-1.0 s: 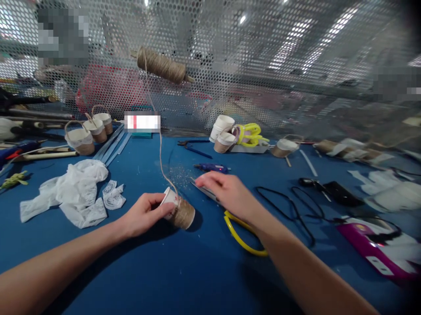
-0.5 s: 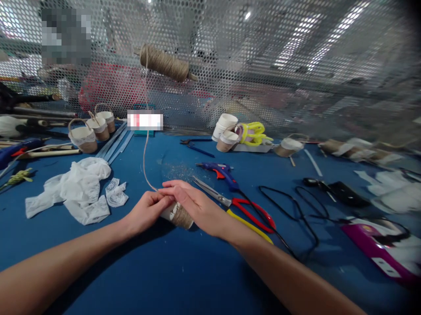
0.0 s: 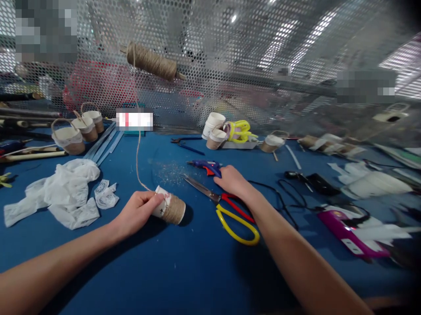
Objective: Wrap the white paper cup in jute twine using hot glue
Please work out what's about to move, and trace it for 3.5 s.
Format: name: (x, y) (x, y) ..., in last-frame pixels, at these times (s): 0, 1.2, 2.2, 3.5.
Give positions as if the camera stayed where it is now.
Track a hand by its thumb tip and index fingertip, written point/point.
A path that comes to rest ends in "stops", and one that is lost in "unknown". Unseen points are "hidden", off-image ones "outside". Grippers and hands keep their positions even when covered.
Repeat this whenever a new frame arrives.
white paper cup partly wrapped in twine: (170, 207) (165, 197) stops
blue hot glue gun: (210, 167) (207, 202) (204, 207) (208, 203)
left hand: (164, 195)/(163, 212) (161, 185)/(163, 201) (160, 186)/(161, 201) (160, 190)/(162, 205)
right hand: (216, 175)/(217, 177) (217, 215)/(193, 217) (204, 220)/(192, 224) (211, 212)/(196, 212)

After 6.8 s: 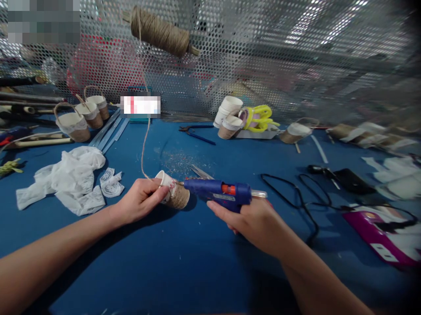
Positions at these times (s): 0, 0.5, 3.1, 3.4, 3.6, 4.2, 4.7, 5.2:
white paper cup partly wrapped in twine: (173, 192) (172, 191) (175, 192) (177, 193) (177, 193) (175, 193) (178, 204) (181, 204)
blue hot glue gun: (220, 193) (220, 197) (224, 194) (225, 183) (226, 174) (226, 157) (227, 161) (227, 161)
strand of jute twine: (143, 155) (142, 155) (142, 153) (143, 152) (143, 153) (144, 152) (147, 153) (172, 151)
left hand: (167, 188)/(161, 204) (167, 184)/(166, 198) (168, 188)/(160, 206) (169, 191)/(163, 209) (169, 189)/(162, 206) (167, 186)/(167, 200) (172, 194)/(163, 205) (175, 188)/(175, 203)
right hand: (220, 205)/(203, 201) (221, 209)/(203, 213) (226, 206)/(205, 204) unknown

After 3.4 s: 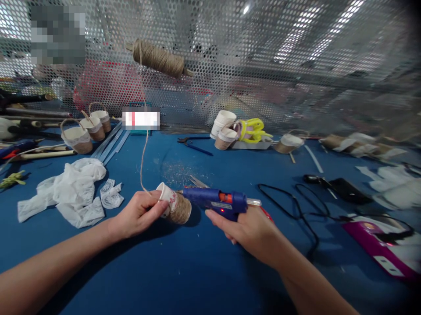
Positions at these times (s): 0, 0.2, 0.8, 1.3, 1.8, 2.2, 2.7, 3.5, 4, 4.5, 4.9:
white paper cup partly wrapped in twine: (174, 205) (174, 205) (173, 204) (176, 216) (179, 215) (182, 221) (184, 223) (185, 224) (184, 221) (175, 197) (172, 201)
blue hot glue gun: (219, 194) (219, 186) (222, 168) (220, 173) stops
strand of jute twine: (142, 164) (142, 165) (142, 165) (144, 167) (167, 168) (173, 165) (172, 165) (169, 167) (167, 161) (152, 164) (152, 164)
left hand: (167, 203)/(161, 221) (167, 200)/(160, 218) (165, 197)/(165, 212) (170, 205)/(161, 217) (172, 200)/(173, 215) (174, 208)/(174, 225) (173, 212)/(177, 228) (172, 216)/(169, 232) (171, 208)/(172, 225) (164, 190)/(172, 197) (168, 193)/(173, 197)

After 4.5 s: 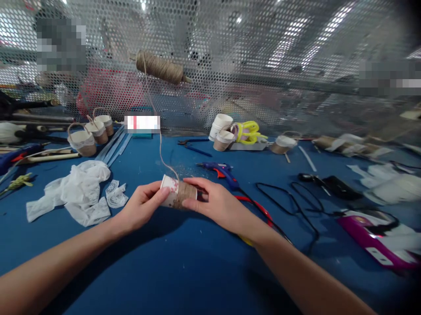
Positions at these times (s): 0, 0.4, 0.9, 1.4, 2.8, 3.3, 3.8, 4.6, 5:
white paper cup partly wrapped in twine: (178, 194) (175, 199) (176, 202) (176, 208) (173, 202) stops
blue hot glue gun: (221, 171) (221, 171) (221, 171) (221, 171) (230, 163) (217, 207) (214, 212) stops
left hand: (168, 188)/(176, 195) (171, 191)/(176, 196) (174, 197)/(178, 199) (176, 199)/(176, 206) (167, 189)/(168, 206) (167, 189)/(167, 206) (167, 188)/(167, 206) (167, 189)/(164, 207) (167, 188)/(163, 206)
right hand: (181, 201)/(180, 182) (181, 206)/(182, 187) (182, 207)/(175, 192) (183, 211)/(170, 196) (222, 175)/(224, 174) (209, 220)/(220, 229) (208, 220)/(211, 224) (210, 217)/(211, 219) (210, 222)/(209, 221)

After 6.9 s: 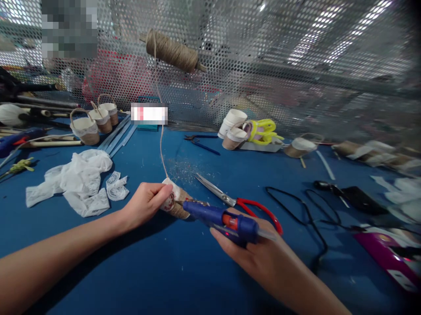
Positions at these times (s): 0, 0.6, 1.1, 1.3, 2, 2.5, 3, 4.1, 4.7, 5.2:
blue hot glue gun: (222, 220) (224, 211) (224, 214) (225, 211) (226, 209) (225, 208) (226, 216) (225, 218) (225, 213) (222, 199)
left hand: (171, 187)/(168, 205) (170, 187)/(167, 206) (169, 188)/(166, 206) (170, 189)/(166, 207) (170, 191)/(164, 208) stops
right hand: (217, 230)/(216, 231) (219, 223)/(218, 226) (217, 226)/(218, 226) (219, 221)/(222, 230) (218, 221)/(227, 232) (219, 217)/(225, 231) (218, 226)/(220, 229) (216, 231)/(220, 232) (221, 223)/(217, 226) unknown

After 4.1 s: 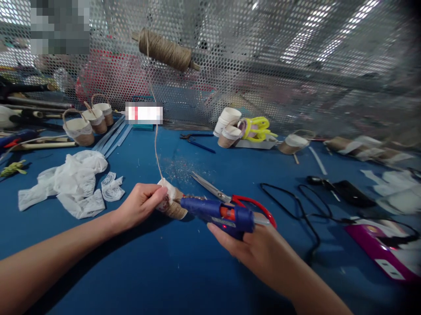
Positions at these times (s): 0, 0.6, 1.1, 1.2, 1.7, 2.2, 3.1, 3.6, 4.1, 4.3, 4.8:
white paper cup partly wrapped in twine: (171, 200) (172, 200) (174, 201) (173, 201) (173, 197) (177, 203) (186, 212) stops
blue hot glue gun: (219, 214) (219, 209) (216, 196) (216, 194) (227, 161) (227, 167) stops
strand of jute twine: (156, 153) (156, 154) (157, 154) (157, 154) (153, 152) (157, 152) (190, 145) (187, 150) (183, 149) (182, 149) (179, 152)
left hand: (165, 189)/(160, 207) (165, 189)/(159, 207) (166, 192)/(158, 209) (166, 191)/(159, 209) (165, 185)/(163, 202) (169, 193)/(158, 210) (177, 201)/(175, 219) (175, 203)/(174, 222) (173, 209)/(166, 227) (172, 209)/(167, 228) (170, 208)/(164, 226)
right hand: (211, 227)/(215, 228) (215, 219)/(212, 223) unknown

